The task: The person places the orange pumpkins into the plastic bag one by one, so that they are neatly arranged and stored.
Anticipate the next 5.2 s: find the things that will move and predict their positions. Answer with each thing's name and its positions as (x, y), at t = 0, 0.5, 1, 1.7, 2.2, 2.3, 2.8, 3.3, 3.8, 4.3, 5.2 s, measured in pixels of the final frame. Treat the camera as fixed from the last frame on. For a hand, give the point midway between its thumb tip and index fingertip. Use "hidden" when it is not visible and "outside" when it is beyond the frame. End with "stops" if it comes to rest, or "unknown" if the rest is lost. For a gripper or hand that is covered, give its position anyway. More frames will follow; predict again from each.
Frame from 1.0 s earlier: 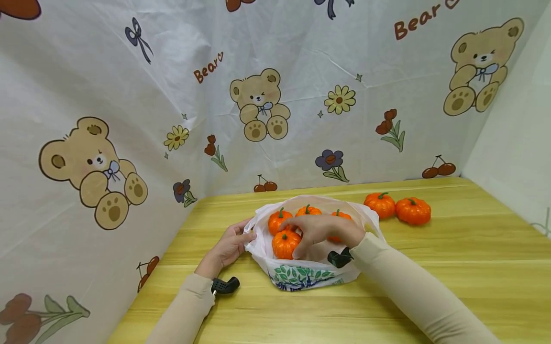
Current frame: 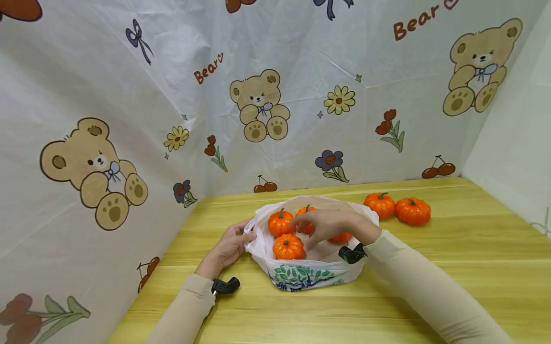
small orange pumpkin: (413, 211) (413, 211) (413, 211) (413, 211) (413, 211) (413, 211) (411, 208) (412, 209) (412, 200) (403, 191) (362, 199)
right hand: (301, 241) (321, 235) (353, 213) (392, 190) (407, 194) (407, 195) (407, 207) (407, 209) (408, 201) (401, 193) (358, 199)

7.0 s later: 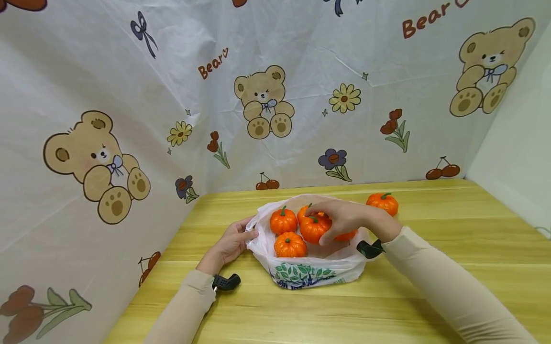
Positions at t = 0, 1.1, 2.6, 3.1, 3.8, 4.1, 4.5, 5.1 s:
small orange pumpkin: (316, 227) (313, 238) stops
small orange pumpkin: (382, 204) (382, 204) (382, 204) (382, 204) (381, 205) (381, 203) (385, 201) (380, 187)
right hand: (317, 232) (317, 240) (359, 199) (378, 190) (382, 199) (382, 203) (385, 199) (379, 186)

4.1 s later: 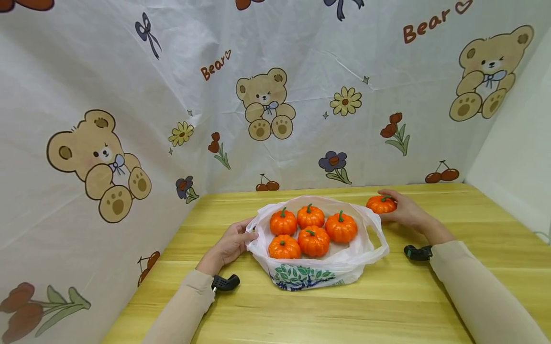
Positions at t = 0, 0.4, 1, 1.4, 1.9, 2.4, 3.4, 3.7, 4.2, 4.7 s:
small orange pumpkin: (381, 205) (385, 203) (380, 189) (364, 197) (353, 212) (349, 231) (345, 244) stops
right hand: (382, 205) (385, 201) (379, 188) (363, 196) (351, 212) (348, 233) (345, 245) (346, 247) (346, 246) (349, 238)

